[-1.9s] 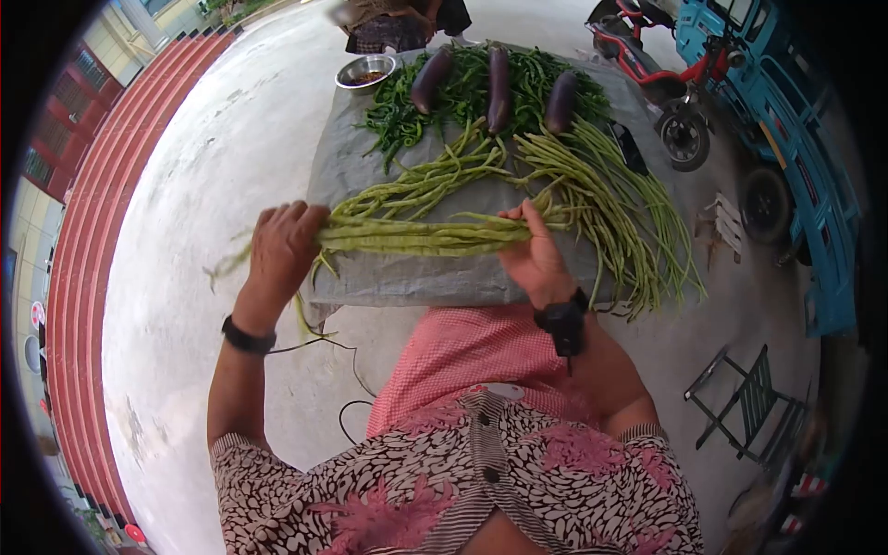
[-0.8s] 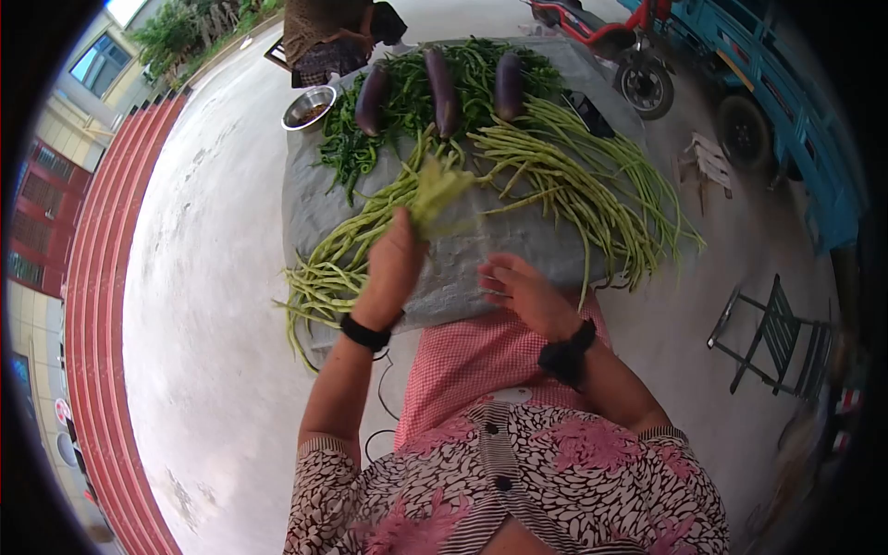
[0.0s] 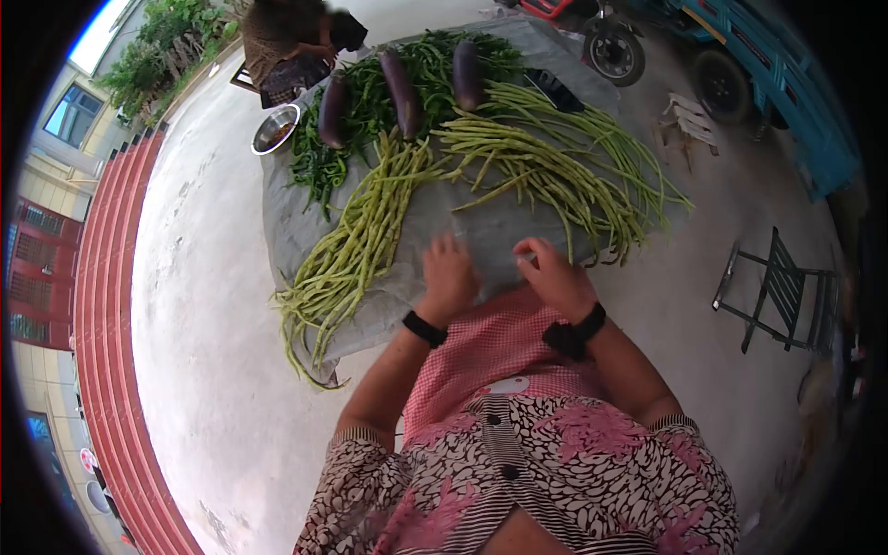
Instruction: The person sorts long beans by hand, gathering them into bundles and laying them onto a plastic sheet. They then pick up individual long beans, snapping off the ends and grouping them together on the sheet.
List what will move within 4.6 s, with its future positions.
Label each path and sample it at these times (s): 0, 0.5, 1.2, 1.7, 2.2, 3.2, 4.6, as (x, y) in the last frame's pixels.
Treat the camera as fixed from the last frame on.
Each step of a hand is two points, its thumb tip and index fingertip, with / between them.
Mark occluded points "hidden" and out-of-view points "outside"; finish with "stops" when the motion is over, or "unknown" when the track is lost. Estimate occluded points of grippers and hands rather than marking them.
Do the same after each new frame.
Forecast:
bundle of long beans: hidden (484, 215) (482, 289) (460, 272) (462, 277) (474, 292) (481, 309)
left hand: (473, 271)/(461, 241) (505, 302)/(503, 292) (388, 237)/(404, 230) (453, 262)/(464, 250) (451, 264)/(466, 248) (457, 262)/(476, 248) (454, 259)/(469, 252)
right hand: (519, 264)/(519, 252) (500, 216)/(490, 206) (504, 310)/(513, 305) (545, 196)/(551, 169) (549, 198)/(551, 185) (503, 357)/(496, 349) (485, 305)/(490, 294)

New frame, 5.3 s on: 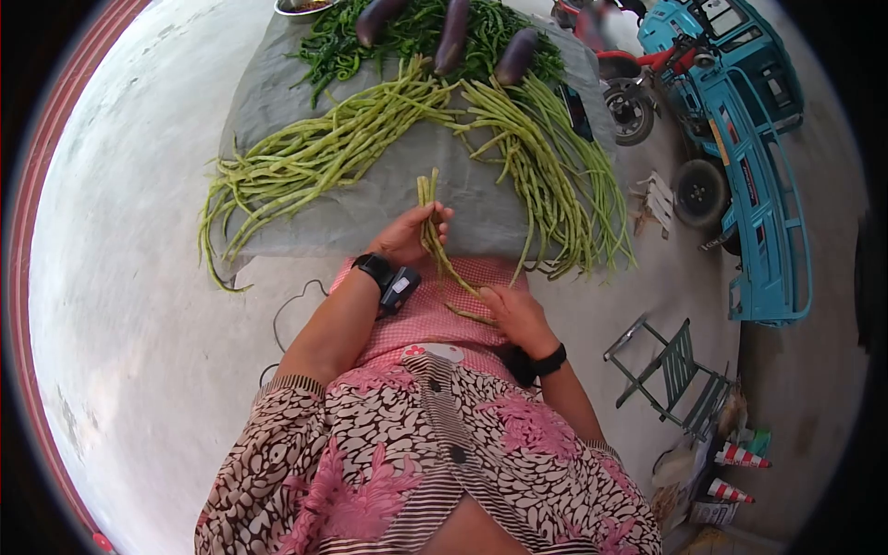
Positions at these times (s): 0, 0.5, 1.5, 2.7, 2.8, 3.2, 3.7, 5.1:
left hand: (434, 200)/(445, 203) (433, 205)/(444, 209) (429, 204)/(446, 198) (416, 208)/(437, 209) (416, 206)/(436, 207) (426, 206)/(434, 211) stops
right hand: (486, 297)/(491, 298) (529, 216)/(545, 204) (460, 336)/(466, 324) (480, 306)/(490, 307) (480, 306)/(491, 307) (496, 325)/(508, 323) (542, 346)/(558, 357) (481, 226)/(491, 212)

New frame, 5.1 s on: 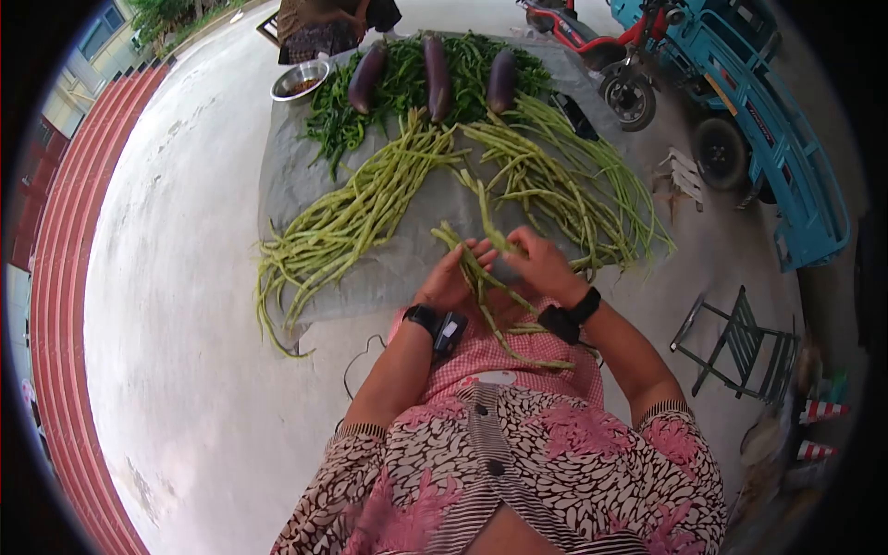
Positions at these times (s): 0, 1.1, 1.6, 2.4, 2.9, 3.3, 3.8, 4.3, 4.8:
bundle of long beans: (480, 280) (482, 281) (483, 284) (484, 285) (492, 291) (492, 303) stops
left hand: (458, 243)/(477, 239) (455, 243)/(474, 243) (456, 244)/(474, 243) (457, 245)/(470, 250) (449, 242)/(455, 250) (452, 244)/(463, 245) (457, 246)/(474, 240) stops
right hand: (507, 254)/(514, 238) (502, 292)/(509, 293) (504, 298)/(513, 297) (501, 304)/(514, 299) (576, 339)/(584, 331) (594, 288)/(601, 277) (567, 230)/(573, 219) (518, 345)/(518, 331) (551, 375)/(548, 363)

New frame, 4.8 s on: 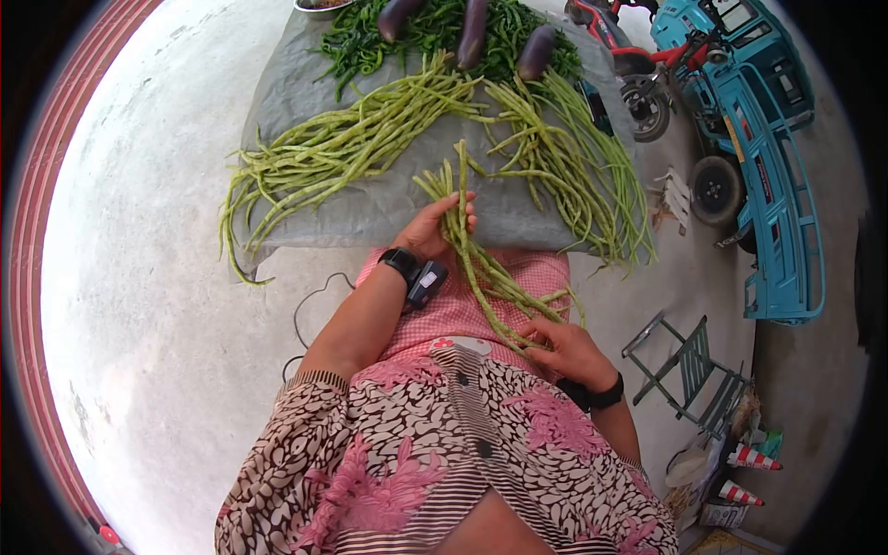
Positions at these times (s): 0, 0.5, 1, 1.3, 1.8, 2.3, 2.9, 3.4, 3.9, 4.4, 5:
bundle of long beans: (476, 264) (481, 263) (474, 260) (472, 256) (467, 249) (474, 254) (472, 244) (470, 241) (468, 247) (488, 264) (597, 243)
left hand: (452, 195)/(471, 195) (457, 192)/(466, 194) (456, 195)/(464, 195) (458, 192)/(472, 192) (454, 196)/(466, 188) (457, 198)/(470, 188) (457, 193)/(473, 191) (454, 196)/(468, 190) (461, 197)/(471, 196) (506, 242)/(512, 241) (552, 353)/(587, 314)
right hand: (531, 351)/(528, 337) (542, 278)/(545, 259) (515, 184)/(521, 175) (488, 214)/(492, 206) (475, 246)/(484, 218) (545, 175)/(564, 151) (490, 233)/(493, 205) (490, 272)/(495, 243) (491, 244)/(508, 214) (496, 230)/(465, 213) (704, 171)/(666, 185)

